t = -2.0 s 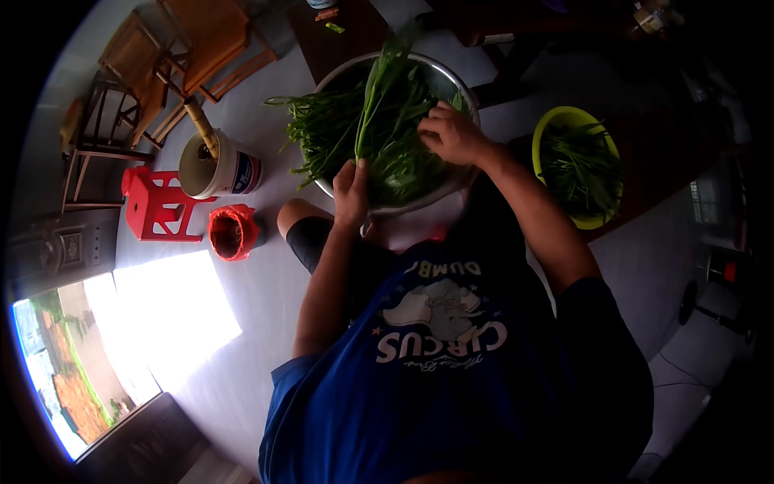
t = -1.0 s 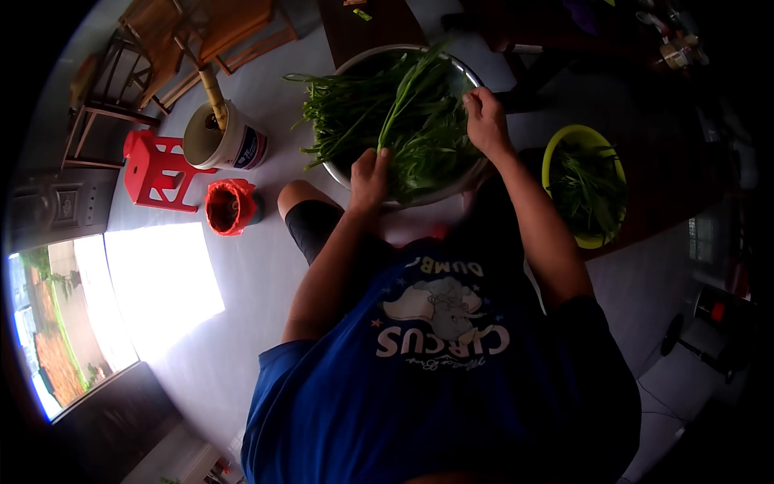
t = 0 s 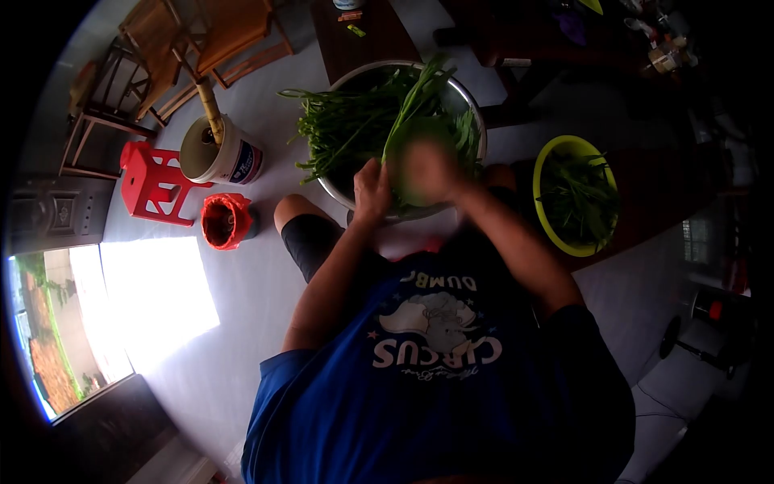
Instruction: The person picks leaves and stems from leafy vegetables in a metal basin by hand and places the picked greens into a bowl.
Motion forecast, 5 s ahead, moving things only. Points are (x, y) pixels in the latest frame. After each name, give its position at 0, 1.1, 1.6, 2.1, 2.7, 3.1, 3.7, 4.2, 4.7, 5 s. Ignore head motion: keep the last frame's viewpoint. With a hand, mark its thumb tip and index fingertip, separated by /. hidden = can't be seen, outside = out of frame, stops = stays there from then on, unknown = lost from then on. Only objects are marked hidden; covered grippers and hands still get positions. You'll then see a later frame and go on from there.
bunch of leafy green stems: (409, 109) (411, 141) (417, 147) (407, 164) (411, 178) (499, 156) (584, 185) (584, 185) (584, 185) hidden
left hand: (388, 162)/(387, 173) (389, 170)/(385, 175) (397, 168)/(389, 175) (405, 172)/(397, 174) (403, 172)/(402, 171) (416, 180)/(405, 172) (437, 195)/(415, 159) (431, 194)/(413, 160) (419, 170)/(404, 151) (357, 152)/(353, 148)
right hand: (410, 166)/(414, 164) (426, 136)/(429, 129) (436, 133)/(442, 136) (403, 155)/(408, 148) (406, 160)/(415, 161) (514, 102)/(504, 111) (611, 141)/(617, 136) (570, 193)/(585, 172) (568, 185)/(583, 163) (495, 174)/(503, 151)

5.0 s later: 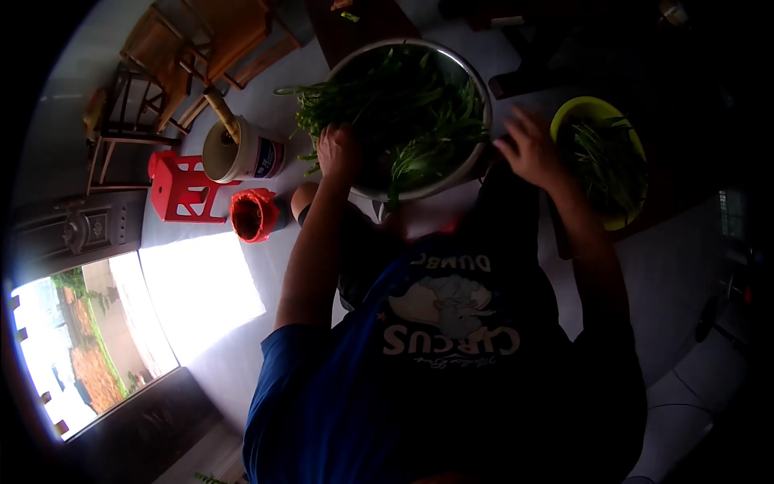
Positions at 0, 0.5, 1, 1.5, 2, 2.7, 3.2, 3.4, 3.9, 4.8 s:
bunch of leafy green stems: hidden hidden (381, 134) (389, 141) (395, 140) (399, 154) (583, 143) hidden hidden hidden
bunch of leafy green stems: hidden hidden hidden hidden hidden hidden hidden hidden (313, 83) (359, 131)
left hand: (356, 138)/(352, 134) (350, 139)/(346, 136) (358, 159)/(356, 154) (365, 157)/(362, 150) (378, 156)/(370, 148) (389, 155)/(386, 148) (402, 147)/(399, 139) (330, 100)/(330, 95) (284, 89)/(287, 87) (316, 154)/(314, 150)
right hand: (498, 144)/(504, 118) (415, 173)/(412, 157) (422, 112)/(431, 118) (412, 136)/(423, 135) (430, 102)/(433, 96) (406, 154)/(410, 153) (576, 80)/(572, 76) (617, 121)/(614, 117) (607, 159)/(614, 145) (437, 108)/(435, 108)

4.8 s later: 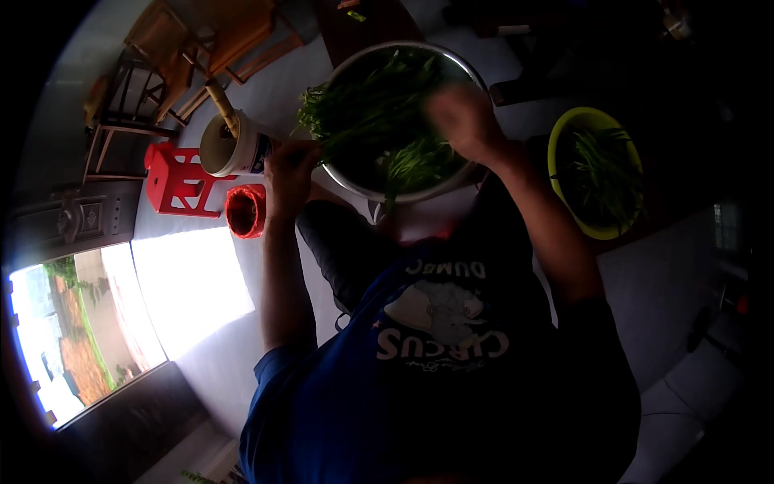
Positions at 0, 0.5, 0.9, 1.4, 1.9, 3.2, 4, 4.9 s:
bunch of leafy green stems: (363, 131) (356, 143) (363, 139) (373, 146) (372, 154) hidden hidden hidden
left hand: (318, 152)/(316, 147) (317, 160)/(317, 156) (330, 155)/(332, 159) (347, 158)/(349, 160) (358, 154)/(360, 157) (337, 111)/(334, 111) (321, 97)/(313, 92) (355, 157)/(351, 154)
right hand: (441, 111)/(439, 111) (401, 142)/(415, 148) (405, 132)/(408, 133) (422, 111)/(417, 104) (388, 154)/(396, 153) (587, 163)/(597, 150) (596, 153)/(610, 138) (442, 115)/(440, 106)

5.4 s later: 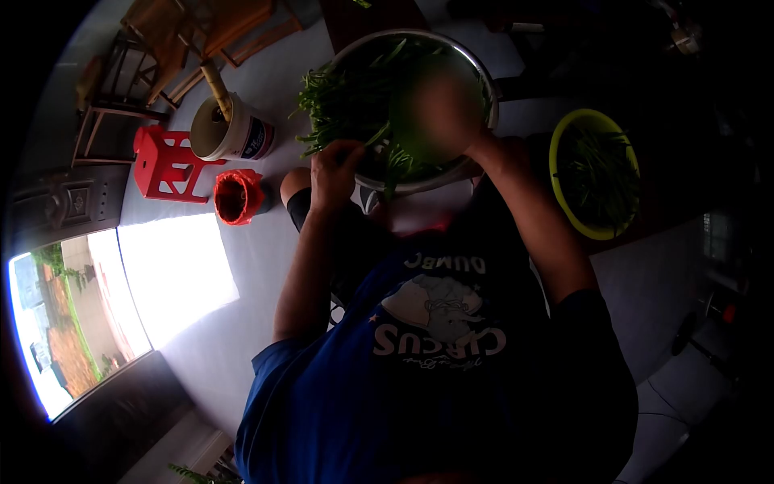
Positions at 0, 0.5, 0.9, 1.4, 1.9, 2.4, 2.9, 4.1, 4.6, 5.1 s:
bunch of leafy green stems: (382, 131) (382, 130) (385, 126) (385, 142) (417, 135) (599, 157) hidden hidden hidden hidden
bunch of leafy green stems: hidden hidden hidden hidden hidden hidden hidden (396, 92) (410, 109) (406, 105)
left hand: (362, 150)/(358, 145) (362, 148)/(360, 144) (364, 144)/(364, 145) (376, 145)/(374, 143) (400, 151)/(399, 150) (377, 129)/(376, 128) (336, 79)/(324, 80) (379, 119)/(368, 117) (399, 146)/(401, 146) (398, 144)/(402, 140)
right hand: (420, 107)/(413, 92) (421, 114)/(420, 109) (428, 97)/(423, 92) (395, 139)/(397, 137) (439, 121)/(439, 124) (622, 129)/(621, 127) (609, 166)/(616, 165) (448, 134)/(446, 134) (413, 128)/(408, 125) (430, 135)/(436, 130)

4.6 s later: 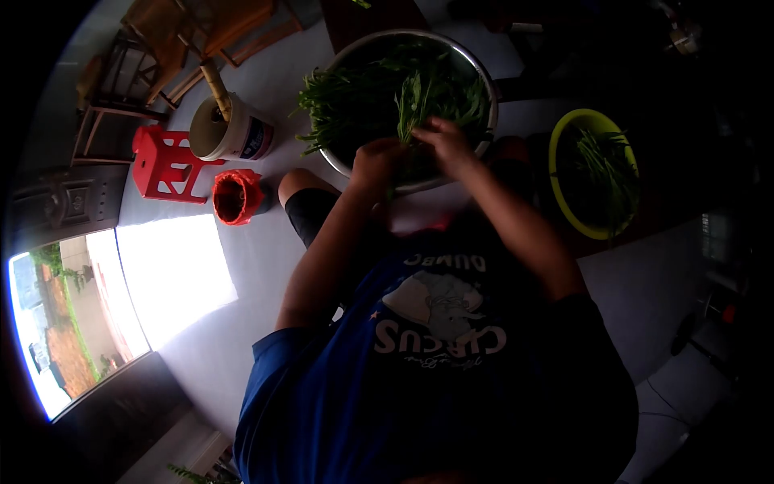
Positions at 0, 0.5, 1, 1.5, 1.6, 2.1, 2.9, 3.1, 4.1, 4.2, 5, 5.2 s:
right hand: (414, 127)/(408, 124) (430, 134)/(436, 130) (424, 121)/(425, 124) (429, 133)/(429, 136) (429, 132)/(428, 135) (423, 135)/(422, 130) (425, 130)/(424, 120) stops

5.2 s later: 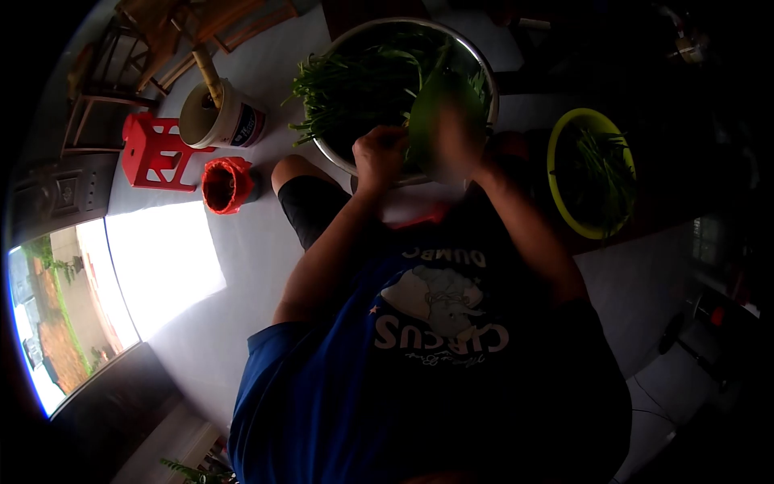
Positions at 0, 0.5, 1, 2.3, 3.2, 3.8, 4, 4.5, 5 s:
bunch of leafy green stems: (417, 99) (416, 117) (420, 115) (408, 131) (408, 136) (481, 95) (505, 101) (488, 105) (453, 104)
left hand: (406, 138)/(401, 133) (399, 143)/(398, 140) (394, 148)/(396, 147) (388, 147)/(390, 146) (400, 147)/(401, 145) (425, 154)/(424, 144) (430, 155)/(420, 145) (417, 123)/(415, 120) (437, 104)/(426, 88)
right hand: (429, 122)/(430, 117) (452, 101)/(453, 98) (434, 87)/(430, 85) (415, 114)/(412, 111) (419, 140)/(423, 135) (513, 46)/(503, 46) (557, 55)/(547, 52) (527, 60)/(515, 60) (469, 63)/(461, 63)

